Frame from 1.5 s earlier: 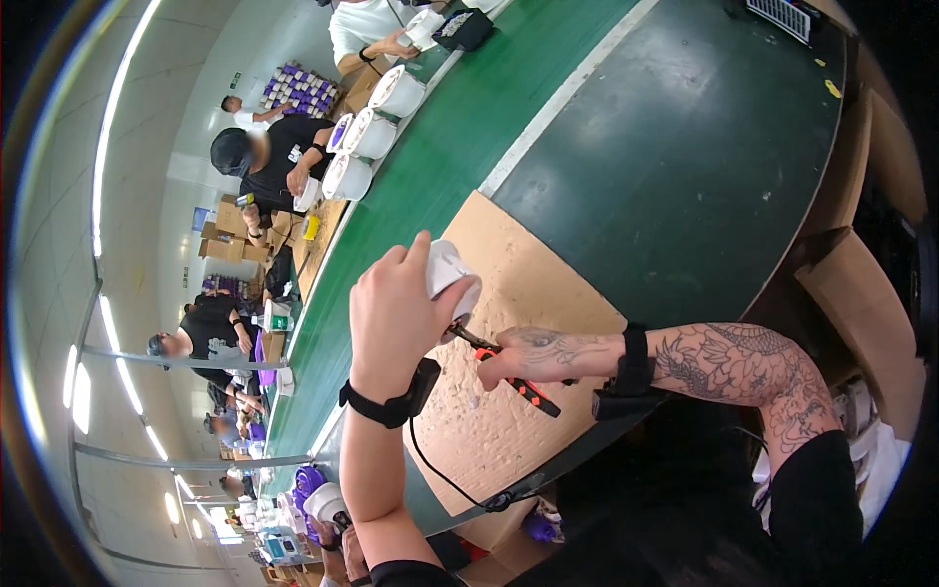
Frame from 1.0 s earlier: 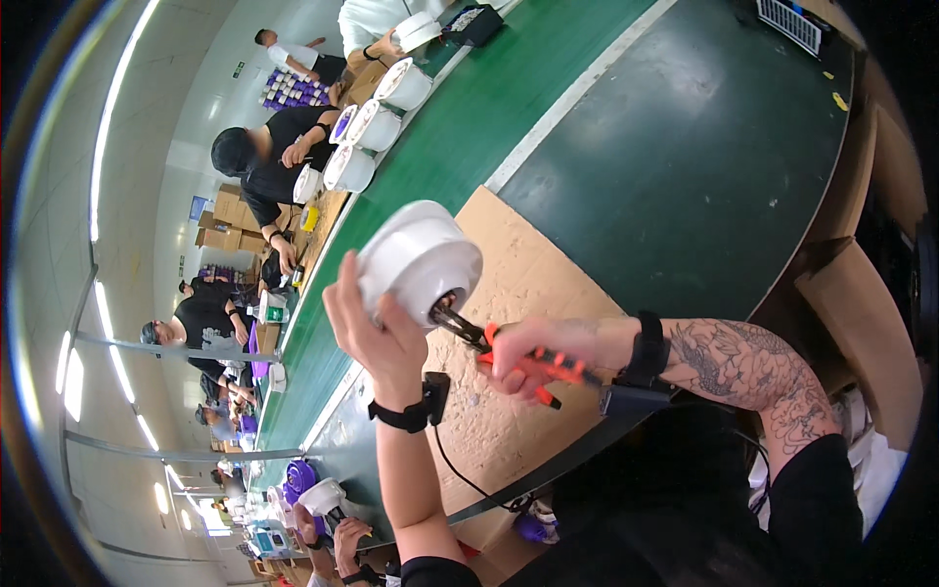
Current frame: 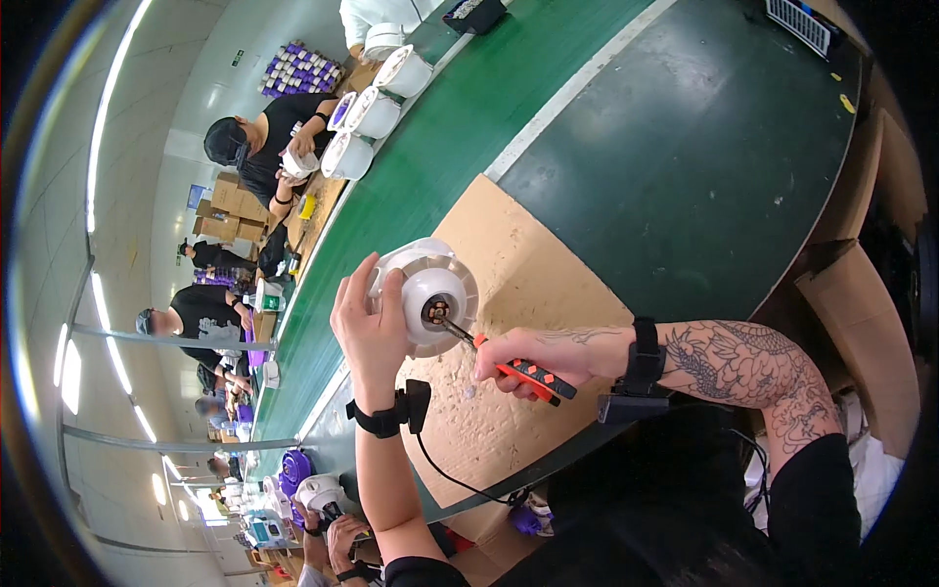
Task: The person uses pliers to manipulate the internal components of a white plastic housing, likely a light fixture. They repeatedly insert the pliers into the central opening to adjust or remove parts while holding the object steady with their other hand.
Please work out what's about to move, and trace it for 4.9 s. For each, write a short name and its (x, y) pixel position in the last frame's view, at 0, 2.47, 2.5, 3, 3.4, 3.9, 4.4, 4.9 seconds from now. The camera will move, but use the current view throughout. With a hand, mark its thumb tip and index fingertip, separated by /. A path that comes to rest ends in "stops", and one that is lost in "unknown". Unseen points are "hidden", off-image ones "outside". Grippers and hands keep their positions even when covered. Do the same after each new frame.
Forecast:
left hand: (391, 271)/(374, 258) (387, 287)/(366, 275) (381, 290)/(365, 279) (388, 286)/(368, 276) (402, 288)/(372, 273) (411, 293)/(384, 278) (422, 308)/(388, 289) (462, 312)/(400, 292)

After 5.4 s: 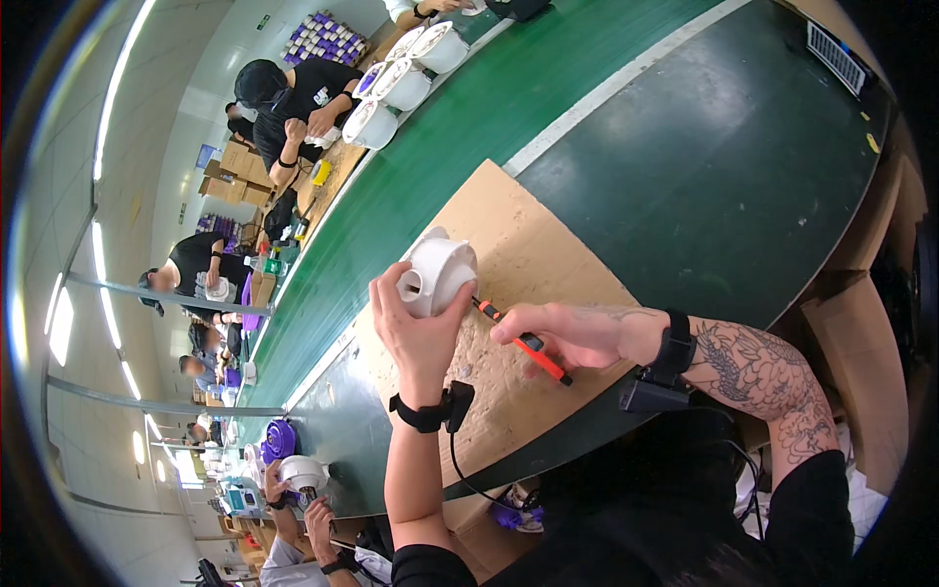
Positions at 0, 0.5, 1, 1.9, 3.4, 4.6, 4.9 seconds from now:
white plastic housing: (440, 274) (423, 295) (437, 293) (430, 290) (436, 317) (445, 298) (446, 300)
orange and black pliers: (521, 338) (503, 338) (514, 353) (528, 346) (573, 313) (524, 293) (529, 290)
left hand: (466, 286)/(409, 265) (438, 298)/(383, 280) (431, 290)/(389, 268) (430, 293)/(380, 288) (398, 310)/(412, 311) stops
right hand: (491, 329)/(503, 346) (489, 325)/(493, 349) (502, 366)/(514, 375) (506, 360)/(517, 356) (567, 307)/(622, 342) (559, 275)/(541, 268) (580, 294)/(551, 276)

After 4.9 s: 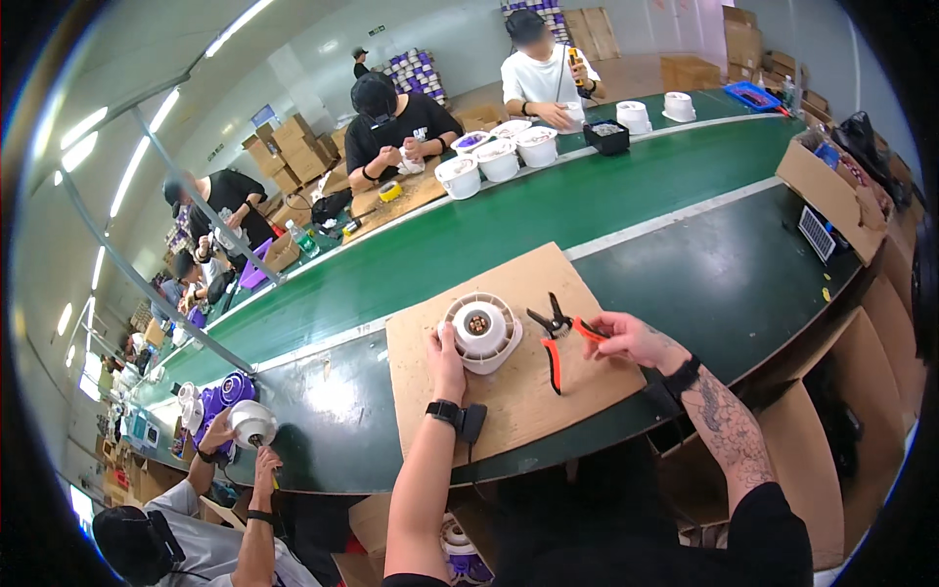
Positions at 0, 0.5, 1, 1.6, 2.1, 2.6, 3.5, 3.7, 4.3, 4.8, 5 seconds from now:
white plastic housing: (481, 332) (485, 343) (481, 352) (452, 342) (437, 335) (434, 331) (436, 335) (436, 337) (444, 332) (451, 325) (454, 320)
orange and black pliers: (565, 336) (536, 392) (522, 416) (524, 404) (513, 388) (502, 383) (502, 392) (506, 391) (509, 386) stops
left hand: (445, 324)/(451, 327) (447, 335)/(449, 337) (445, 345)/(446, 342) (423, 341)/(415, 332) (424, 352)/(387, 338) (426, 336)/(385, 319) (428, 346)/(392, 311) (429, 351)/(392, 315) (443, 350)/(394, 316) (451, 347)/(398, 312) (453, 342)/(408, 303)
right hand: (600, 348)/(582, 332) (548, 406)/(540, 386) (532, 426)/(518, 415) (531, 428)/(524, 410) (521, 410)/(526, 406) (519, 414)/(521, 404) (520, 411)/(509, 412) (526, 408)/(513, 413) (523, 399)/(508, 406) (520, 400)/(515, 403) (518, 397)/(517, 399)

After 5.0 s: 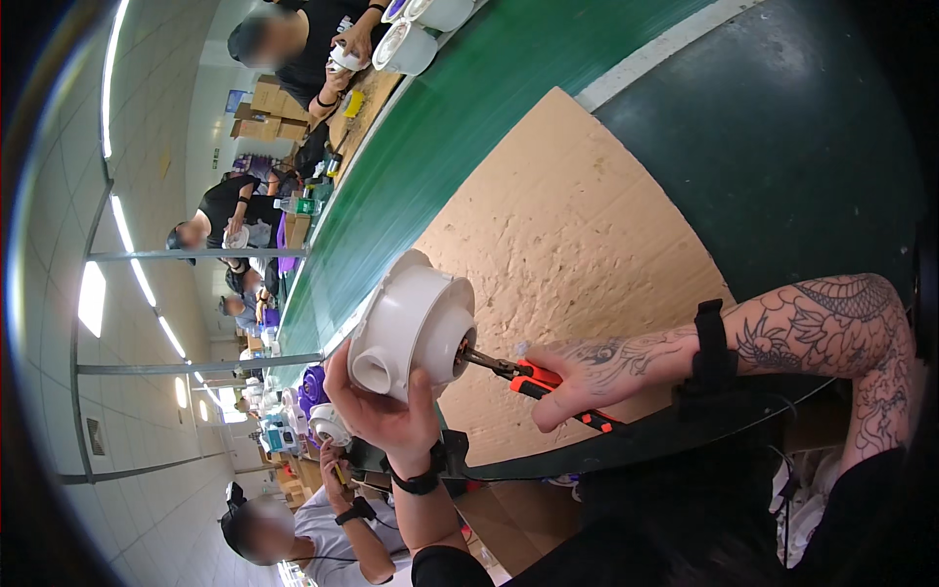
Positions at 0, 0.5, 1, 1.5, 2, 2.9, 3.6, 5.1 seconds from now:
white plastic housing: (412, 329) (417, 323) (423, 323) (444, 299) (428, 329) (464, 292) (438, 342) (443, 321)
orange and black pliers: (533, 380) (539, 374) (546, 361) (538, 378) (536, 380) (537, 378) (538, 385) (545, 374)
left hand: (418, 370)/(338, 342) (425, 358)/(358, 334) (431, 361)/(365, 352) (440, 325)/(388, 273) (416, 360)/(378, 350) (471, 307)/(434, 238) (415, 361)/(380, 345) (429, 335)/(383, 308)
right hand: (536, 424)/(550, 393) (536, 408)/(553, 396) (536, 386)/(573, 385) (524, 410)/(553, 400) (522, 411)/(551, 400) (522, 404)/(566, 395) (526, 418)/(561, 405) (515, 393)/(559, 398)

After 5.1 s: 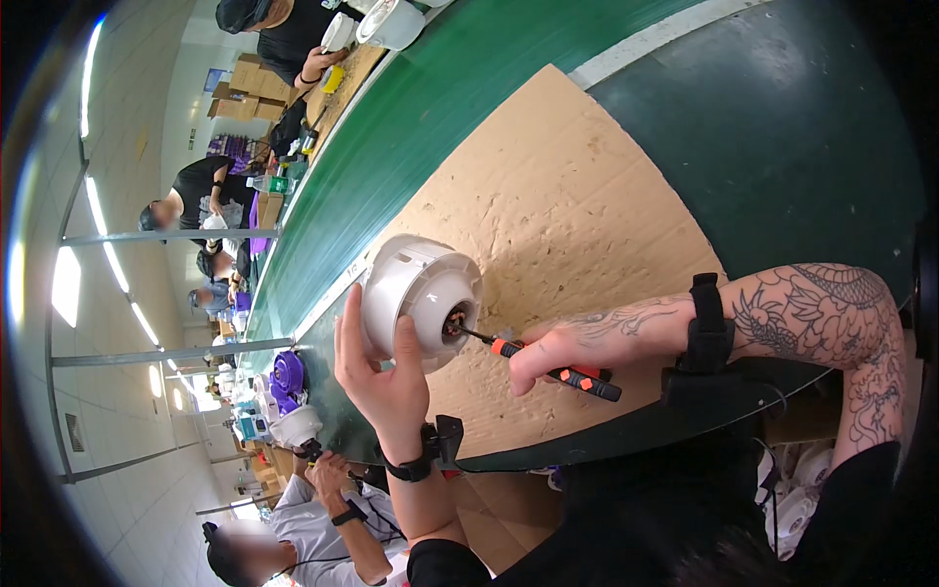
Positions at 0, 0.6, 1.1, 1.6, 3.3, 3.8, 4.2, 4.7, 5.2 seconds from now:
white plastic housing: (423, 301) (422, 301) (430, 296) (431, 293) (424, 315) (430, 306) (439, 317) (425, 336) (451, 297)
orange and black pliers: (536, 361) (533, 359) (532, 358) (533, 353) (543, 343) (538, 353) (537, 352) (537, 365) (537, 363)
left hand: (407, 316)/(358, 286) (408, 318)/(358, 289) (404, 307)/(367, 283) (414, 304)/(370, 276) (413, 347)/(378, 324) (400, 316)/(372, 277) (435, 317)/(416, 269) (441, 395)/(390, 363) (466, 324)/(435, 263)
right hand: (504, 382)/(549, 387) (501, 380)/(545, 385) (496, 378)/(540, 385) (491, 368)/(547, 375) (509, 359)/(547, 361) (505, 364)/(533, 371) (504, 366)/(541, 369) (506, 382)/(546, 382) (508, 378)/(544, 381)

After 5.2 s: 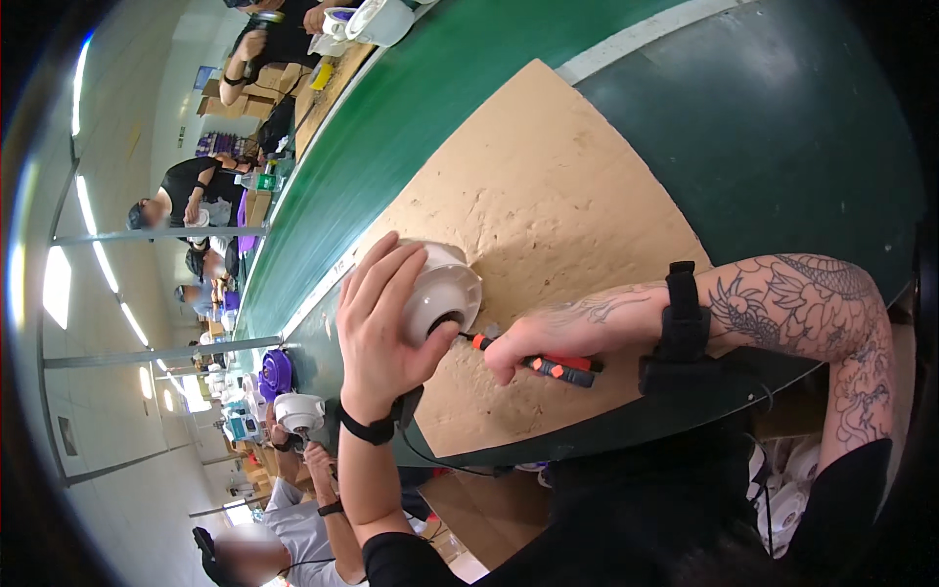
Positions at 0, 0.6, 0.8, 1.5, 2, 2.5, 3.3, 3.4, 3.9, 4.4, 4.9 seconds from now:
white plastic housing: (437, 291) (408, 362) (420, 396) (388, 331) (407, 303) (415, 295) (419, 289) (419, 291) (420, 289) (402, 293) (402, 285)
orange and black pliers: (524, 357) (517, 383) (525, 345) (528, 347) (530, 352) (532, 347) (526, 349) (524, 352) (524, 344) (547, 334) (557, 311)
left hand: (453, 317)/(421, 257) (461, 395)/(369, 381) (445, 426)/(396, 418) (358, 334)/(337, 307) (387, 287)/(371, 255) (401, 282)/(382, 243) (414, 277)/(388, 236) (413, 278)/(388, 239) (419, 273)/(395, 235) (394, 273)/(382, 236) (380, 260)/(377, 223)
right hand: (495, 372)/(531, 375) (502, 408)/(545, 397) (506, 371)/(531, 373) (508, 370)/(547, 366) (497, 373)/(539, 376) (492, 365)/(540, 369) (495, 366)/(537, 365) (494, 370)/(540, 369) (496, 366)/(539, 363) (531, 383)/(534, 336) (588, 350)/(570, 318)

